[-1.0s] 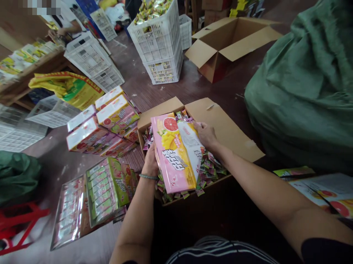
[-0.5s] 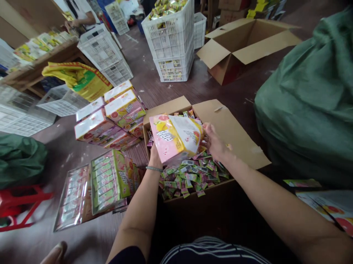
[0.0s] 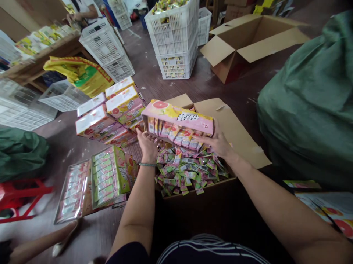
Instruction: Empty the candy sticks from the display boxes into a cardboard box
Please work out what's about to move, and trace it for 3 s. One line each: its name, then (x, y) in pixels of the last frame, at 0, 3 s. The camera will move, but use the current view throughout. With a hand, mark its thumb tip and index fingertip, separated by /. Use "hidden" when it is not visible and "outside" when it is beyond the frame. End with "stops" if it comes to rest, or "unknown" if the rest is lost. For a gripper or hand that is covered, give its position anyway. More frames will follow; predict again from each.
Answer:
pink and yellow display box: (178, 125) outside
pile of wrapped candy sticks: (188, 169) (182, 151)
left hand: (140, 129)/(152, 125) (189, 168)/(185, 155)
right hand: (192, 139)/(199, 121) (316, 196)/outside

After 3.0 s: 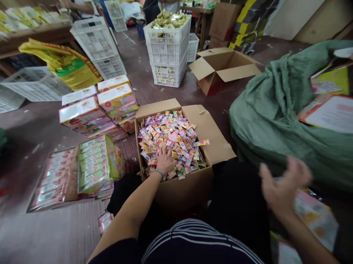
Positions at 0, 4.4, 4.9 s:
pink and yellow display box: (106, 223) (171, 142) (168, 136)
right hand: (255, 166)/(280, 152) (194, 118)/(192, 127) (181, 133)/(179, 126)

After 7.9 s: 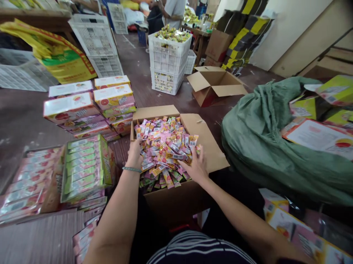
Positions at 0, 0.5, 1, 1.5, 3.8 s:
peach-orange display box: (84, 241) (84, 241) (84, 241) (84, 241) (103, 248)
pile of wrapped candy sticks: (164, 150) (161, 147) (163, 150) (165, 151) (177, 158)
right hand: (179, 160)/(193, 145) (165, 135)/(169, 125) (169, 137)/(170, 130) (132, 155)/(133, 154) (208, 186)/(210, 174)

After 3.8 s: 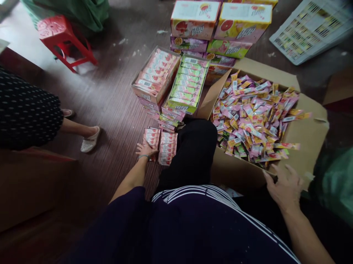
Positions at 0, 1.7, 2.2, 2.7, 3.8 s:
peach-orange display box: (151, 141) (247, 109) (246, 107) (246, 105) (267, 93)
left hand: (160, 151)/(144, 142) (277, 85)/(272, 86) unknown
right hand: (265, 172)/(273, 166) (306, 93)/(297, 104) unknown

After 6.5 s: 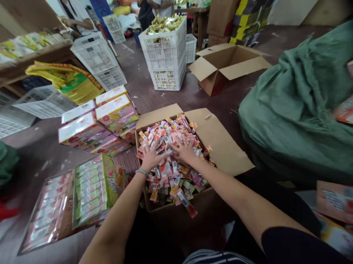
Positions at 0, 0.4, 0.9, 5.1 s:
pile of wrapped candy sticks: (171, 158) (172, 158) (172, 158) (175, 177)
left hand: (166, 153)/(158, 141) (167, 149)/(158, 142) (160, 160)/(157, 146) (142, 141)/(156, 137)
right hand: (172, 156)/(168, 144) (172, 143)/(172, 134) (175, 149)/(176, 141) (187, 148)/(198, 125)

